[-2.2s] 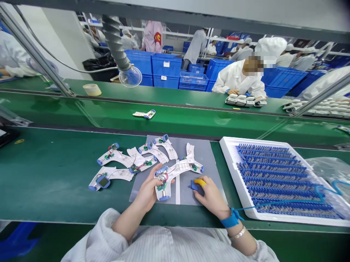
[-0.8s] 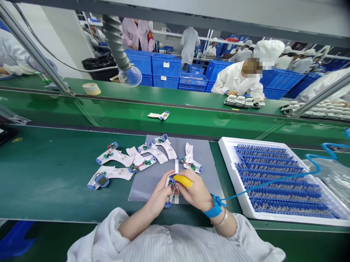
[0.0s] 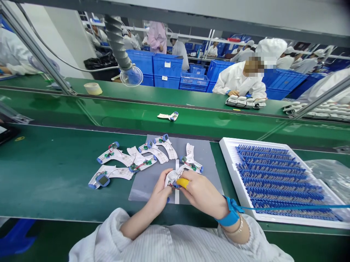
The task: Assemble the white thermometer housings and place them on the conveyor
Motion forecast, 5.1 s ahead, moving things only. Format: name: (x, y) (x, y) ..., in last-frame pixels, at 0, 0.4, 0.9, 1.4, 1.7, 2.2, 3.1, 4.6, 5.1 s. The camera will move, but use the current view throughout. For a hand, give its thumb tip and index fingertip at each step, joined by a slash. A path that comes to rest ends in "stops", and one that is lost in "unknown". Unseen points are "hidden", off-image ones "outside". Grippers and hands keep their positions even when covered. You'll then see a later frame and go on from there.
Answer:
white thermometer housing with blue display: (169, 116) (169, 116) (169, 116) (169, 116) (169, 116) (169, 116) (169, 116) (169, 116) (214, 107)
left hand: (170, 190)/(173, 172) (172, 193)/(179, 173) (170, 185)/(170, 164) (170, 184)/(169, 163) (177, 188)/(171, 163) (176, 185)/(168, 161) (175, 185)/(171, 163) unknown
right hand: (182, 186)/(179, 187) (185, 185)/(183, 187) (176, 184)/(185, 192) (181, 179)/(186, 186) (178, 184)/(180, 190) (186, 173)/(184, 167) (183, 179)/(181, 175) (219, 119)/(221, 117) (219, 123)/(222, 122)

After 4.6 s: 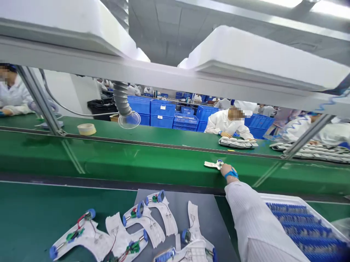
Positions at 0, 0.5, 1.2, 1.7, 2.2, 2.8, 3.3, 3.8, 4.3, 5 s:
white thermometer housing with blue display: hidden hidden outside outside outside outside outside (185, 190) (192, 199) (192, 199)
white thermometer housing with blue display: (195, 231) (195, 231) (195, 231) (195, 231) (195, 231) (195, 231) (195, 231) (195, 231) outside outside
white thermometer housing with blue display: (215, 165) (214, 163) (204, 197) (207, 216) stops
right hand: (216, 165)/(218, 162) (217, 168)/(218, 166) (214, 208)/(216, 204) outside outside outside outside/(182, 242) (193, 202)/(189, 200) outside/(176, 261) outside

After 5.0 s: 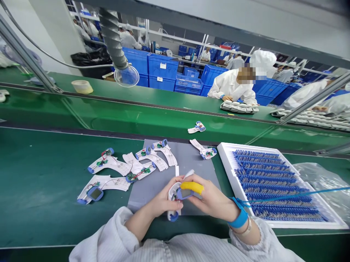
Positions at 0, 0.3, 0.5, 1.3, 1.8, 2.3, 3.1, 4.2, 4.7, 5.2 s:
white thermometer housing with blue display: (177, 195) (174, 200) (176, 187) (178, 186) (178, 186) (178, 184) (178, 184) (180, 187) (179, 190) (179, 190)
left hand: (183, 205)/(184, 185) (179, 207)/(186, 189) (187, 204)/(184, 182) (188, 206)/(186, 183) (188, 205)/(186, 184) (187, 201)/(184, 184) (185, 200)/(184, 184) (190, 209)/(183, 184) (187, 206)/(183, 186) (188, 210)/(182, 187)
right hand: (189, 197)/(178, 189) (186, 200)/(180, 187) (188, 196)/(183, 185) (187, 190)/(185, 190) (187, 191)/(185, 189) (190, 192)/(187, 194) (190, 194)/(188, 196) (187, 190)/(183, 190) (185, 194)/(182, 194) (186, 193)/(184, 195)

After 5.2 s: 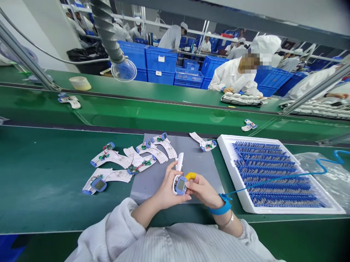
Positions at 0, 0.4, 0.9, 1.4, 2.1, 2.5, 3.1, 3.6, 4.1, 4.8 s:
small blue button board: hidden hidden hidden hidden hidden hidden (196, 188) (189, 187) (185, 178) (185, 177)
left hand: (188, 198)/(182, 177) (186, 195)/(185, 179) (187, 199)/(185, 178) (187, 198)/(186, 181) (175, 172)/(174, 170) (176, 172)/(174, 169) (181, 179)/(178, 167) (185, 184)/(179, 165) (182, 178)/(176, 164) (182, 180)/(175, 164)
right hand: (185, 182)/(184, 185) (186, 185)/(185, 186) (184, 183)/(184, 185) (187, 186)/(185, 187) (242, 160)/(238, 157) (239, 161)/(236, 160) (202, 183)/(197, 178) (191, 182)/(187, 175) (185, 183)/(182, 173) (185, 182)/(188, 183)

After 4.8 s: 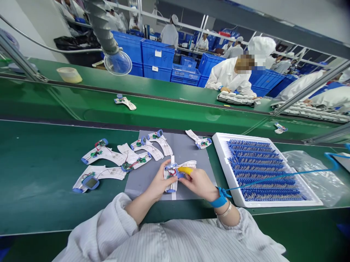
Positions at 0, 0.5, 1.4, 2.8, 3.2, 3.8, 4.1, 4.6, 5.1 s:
white thermometer housing with blue display: (173, 173) (172, 173) (172, 169) (198, 113) stops
white thermometer housing with blue display: (125, 102) (125, 102) (125, 102) (144, 131) (184, 176) (177, 177) (172, 187) (168, 182) (172, 178)
right hand: (180, 178)/(183, 180) (178, 177)/(180, 176) (189, 152)/(185, 154) (172, 141)/(163, 134) (177, 181)/(170, 163) (174, 183)/(174, 170) (178, 186)/(177, 176) (185, 189)/(179, 168) (182, 177)/(182, 178)

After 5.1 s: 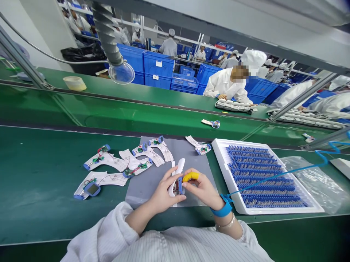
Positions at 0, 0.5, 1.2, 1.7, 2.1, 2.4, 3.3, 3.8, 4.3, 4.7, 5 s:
left hand: (185, 197)/(183, 176) (181, 191)/(180, 174) (183, 190)/(182, 172) (182, 191)/(177, 175) (181, 187)/(177, 174) (177, 181)/(174, 172) stops
right hand: (183, 183)/(183, 184) (185, 183)/(182, 183) (186, 177)/(183, 183) (178, 182)/(175, 183) (196, 170)/(194, 166) (235, 163)/(233, 161) (236, 163)/(233, 160) (237, 164)/(233, 160) (231, 167)/(228, 165) stops

